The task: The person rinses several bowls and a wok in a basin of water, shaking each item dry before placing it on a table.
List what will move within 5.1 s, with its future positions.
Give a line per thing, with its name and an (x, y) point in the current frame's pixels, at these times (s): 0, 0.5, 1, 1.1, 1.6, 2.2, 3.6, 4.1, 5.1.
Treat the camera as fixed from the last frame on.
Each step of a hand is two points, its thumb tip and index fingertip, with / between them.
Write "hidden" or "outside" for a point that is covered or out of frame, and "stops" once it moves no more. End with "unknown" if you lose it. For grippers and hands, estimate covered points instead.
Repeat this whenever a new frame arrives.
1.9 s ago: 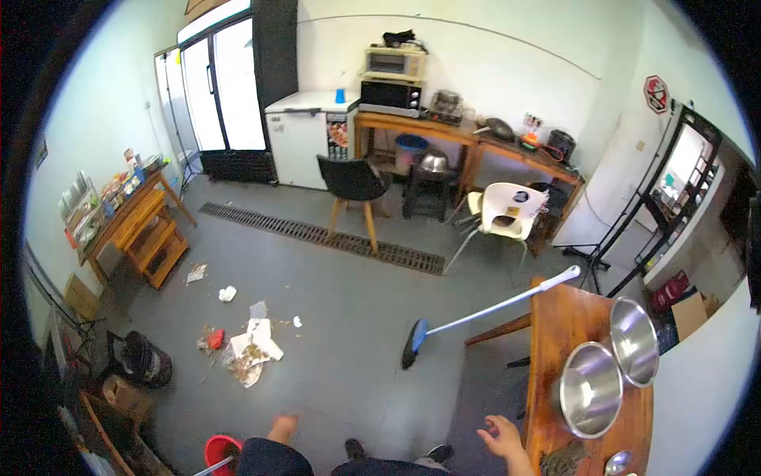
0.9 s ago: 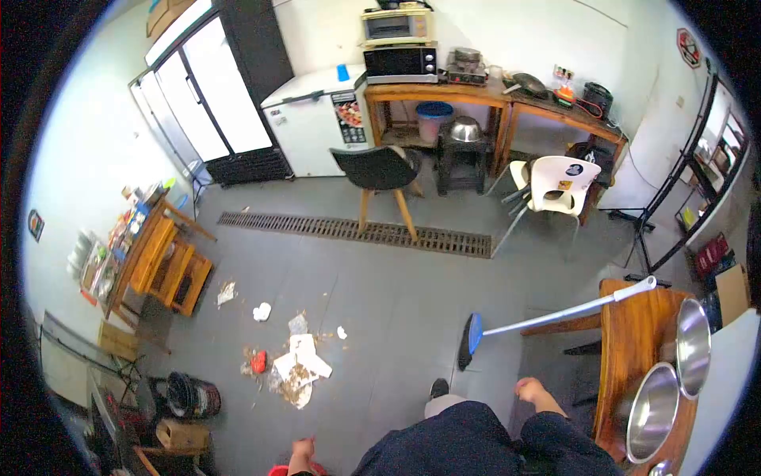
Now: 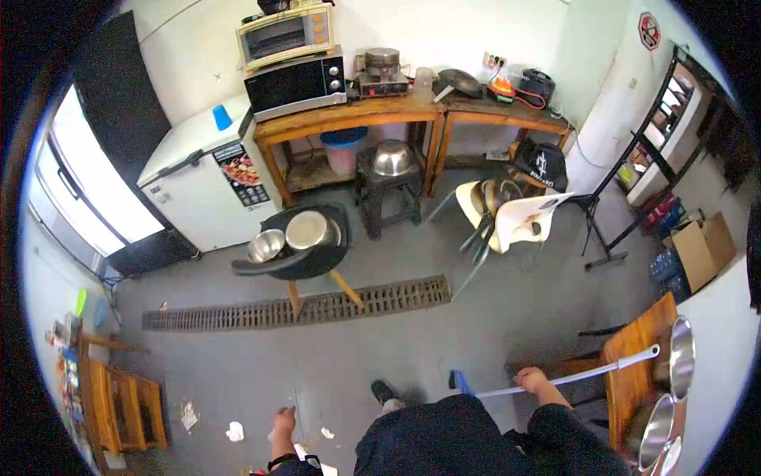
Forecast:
small steel bowl: (266, 246) (266, 246) (266, 246) (265, 246) (260, 237) (234, 456) hidden hidden hidden
left hand: (296, 414)/(291, 408) (262, 305)/(260, 304) (236, 301)/(233, 303) (238, 311)/(233, 312) (259, 376)/(251, 377) outside unknown
right hand: (516, 382)/(517, 382) (430, 277)/(429, 275) (284, 246)/(276, 240) (280, 252)/(275, 250) (264, 244)/(265, 245) (253, 447)/(253, 453) unknown

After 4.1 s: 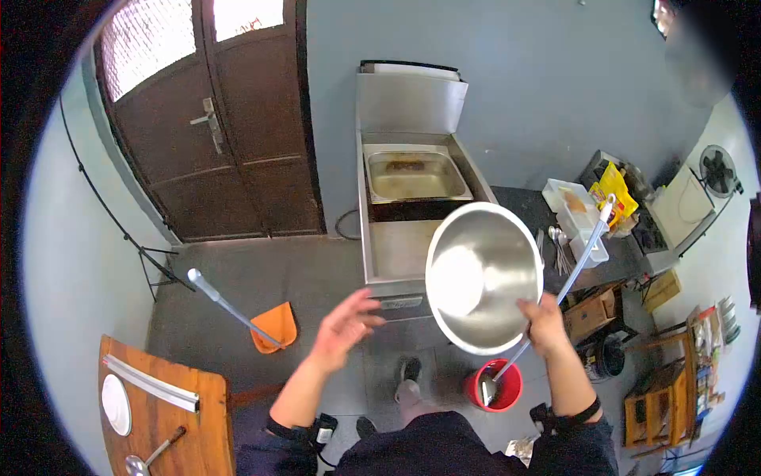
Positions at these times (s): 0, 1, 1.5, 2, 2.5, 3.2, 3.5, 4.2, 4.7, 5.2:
small steel bowl: (484, 278) (411, 175) (407, 191) (404, 196) (406, 195) (419, 143) (429, 122) (447, 85) (430, 149) (434, 140)
left hand: (362, 325)/(366, 292) (390, 175)/(387, 160) (392, 192)/(387, 184) (394, 191)/(390, 179) (394, 191)/(390, 176) (394, 191)/(387, 175) stops
right hand: (518, 300)/(512, 295) (435, 164)/(429, 154) (430, 178)/(427, 175) (432, 188)/(434, 188) (430, 183)/(433, 185) (442, 141)/(441, 137) (455, 121)/(455, 115) (478, 83)/(479, 82) (457, 142)/(456, 138) (463, 134)/(465, 126)

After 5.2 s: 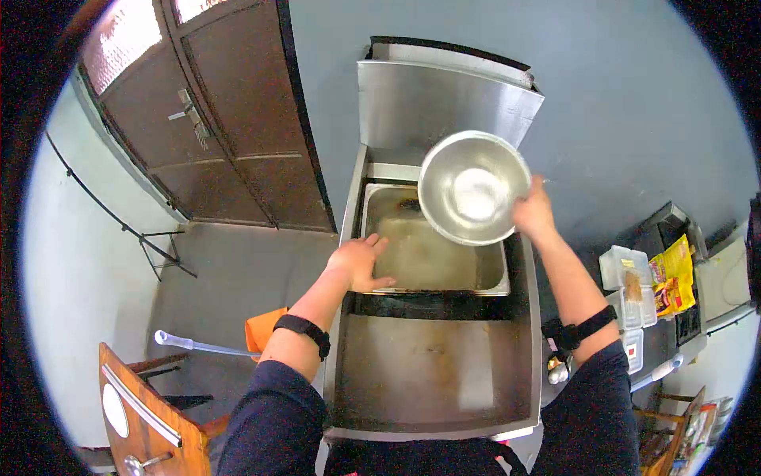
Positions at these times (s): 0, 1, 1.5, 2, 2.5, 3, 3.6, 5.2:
small steel bowl: (474, 188) (521, 217) hidden hidden hidden hidden hidden hidden
left hand: (390, 283)/(386, 240) (317, 327)/(290, 268) outside unknown
right hand: (522, 198)/(529, 180) (574, 218)/(569, 206) outside outside outside outside outside outside

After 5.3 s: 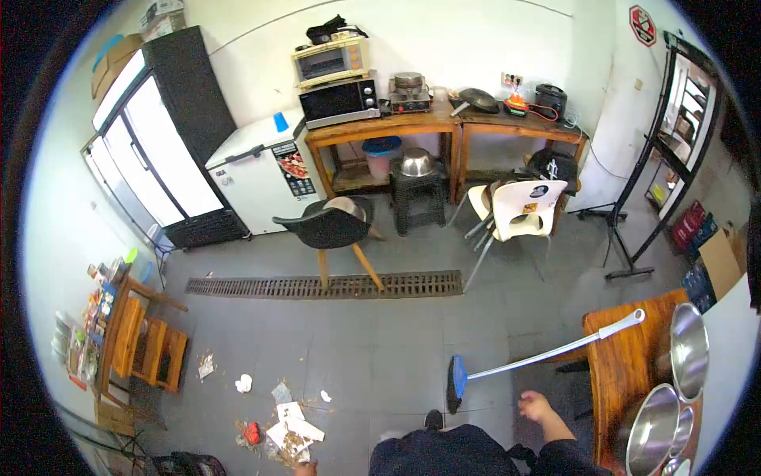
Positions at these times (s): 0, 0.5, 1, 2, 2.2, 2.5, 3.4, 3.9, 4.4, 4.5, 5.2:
medium steel bowl: (415, 162) (415, 162) (415, 162) (415, 162) (417, 165) (415, 163) (353, 114) (311, 249) (317, 339) (315, 365) outside
left hand: (314, 465)/(310, 453) (328, 340)/(323, 343) (391, 185)/(390, 193) (402, 152)/(394, 160) (407, 158)/(399, 166) (407, 154)/(398, 163) (360, 108)/(333, 106) (361, 315)/(358, 339) (453, 451)/(465, 450) (474, 450)/(489, 446) outside
right hand: (519, 406)/(521, 398) (477, 289)/(477, 286) (486, 259)/(487, 261) (431, 156)/(435, 159) (432, 155)/(433, 161) (426, 156)/(428, 159) (380, 115)/(373, 121) (328, 222)/(321, 220) (312, 332)/(307, 329) (307, 360)/(301, 357) outside

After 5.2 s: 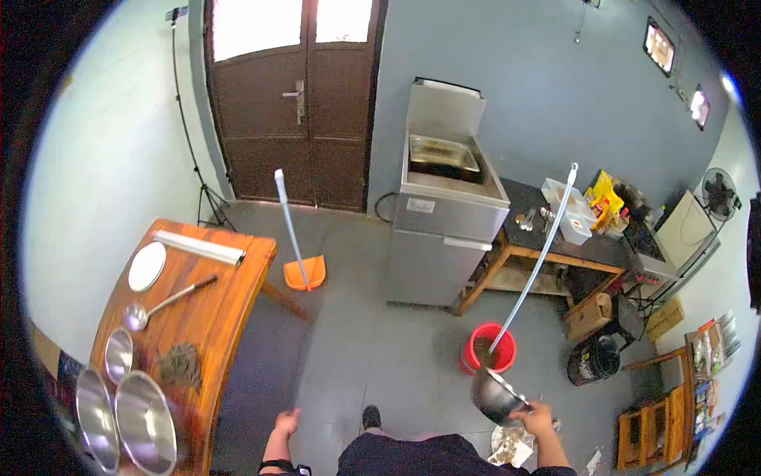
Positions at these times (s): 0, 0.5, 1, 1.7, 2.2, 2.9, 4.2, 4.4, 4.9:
medium steel bowl: (499, 397) (478, 190) (456, 124) (449, 115) (445, 139) (443, 152) (442, 149) stops
left hand: (298, 410)/(291, 414) (414, 182)/(421, 193) (428, 124)/(428, 117) (428, 112)/(431, 102) (427, 135)/(431, 128) (425, 143)/(427, 140) (430, 141)/(428, 140) (439, 137)/(439, 135) (441, 138)/(440, 136)
right hand: (511, 417)/(520, 412) (520, 232)/(521, 224) (499, 139)/(497, 130) (472, 115)/(468, 109) (464, 138)/(462, 135) (461, 152)/(459, 148) (459, 147)/(460, 148) (455, 143)/(457, 144) (454, 140)/(454, 139)

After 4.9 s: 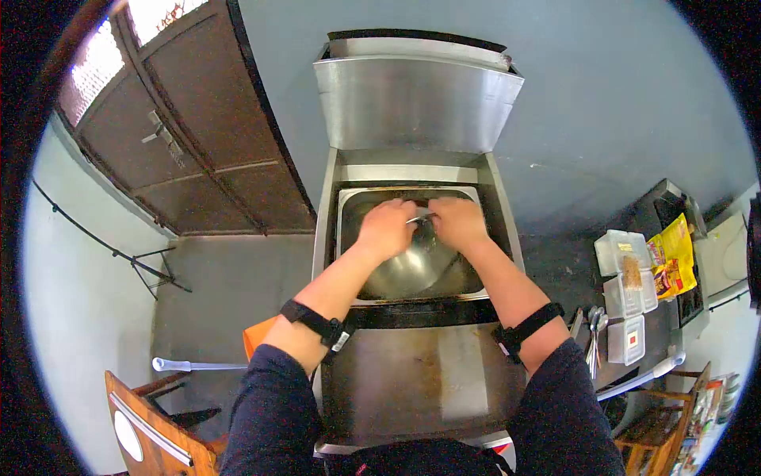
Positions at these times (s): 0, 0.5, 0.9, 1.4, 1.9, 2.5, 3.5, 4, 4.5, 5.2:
medium steel bowl: (410, 255) (418, 251) (417, 253) (417, 257) (444, 241) (524, 213) (477, 49) (484, 213) (528, 210) (598, 272)
left hand: (405, 229)/(404, 217) (391, 227)/(383, 223) (414, 223)/(413, 217) (402, 250)/(399, 227) (305, 375)/(286, 349) (308, 447)/(285, 427) (294, 362)/(289, 334) (315, 374)/(316, 348) (335, 387)/(321, 337) (338, 384)/(312, 331)
right hand: (441, 218)/(441, 213) (465, 228)/(464, 219) (460, 241)/(461, 228) (463, 251)/(455, 221) (498, 242)/(491, 207) (605, 237)/(621, 193) (656, 126)/(651, 24) (537, 234)/(541, 229) (578, 248)/(573, 241) (604, 311)/(601, 297)

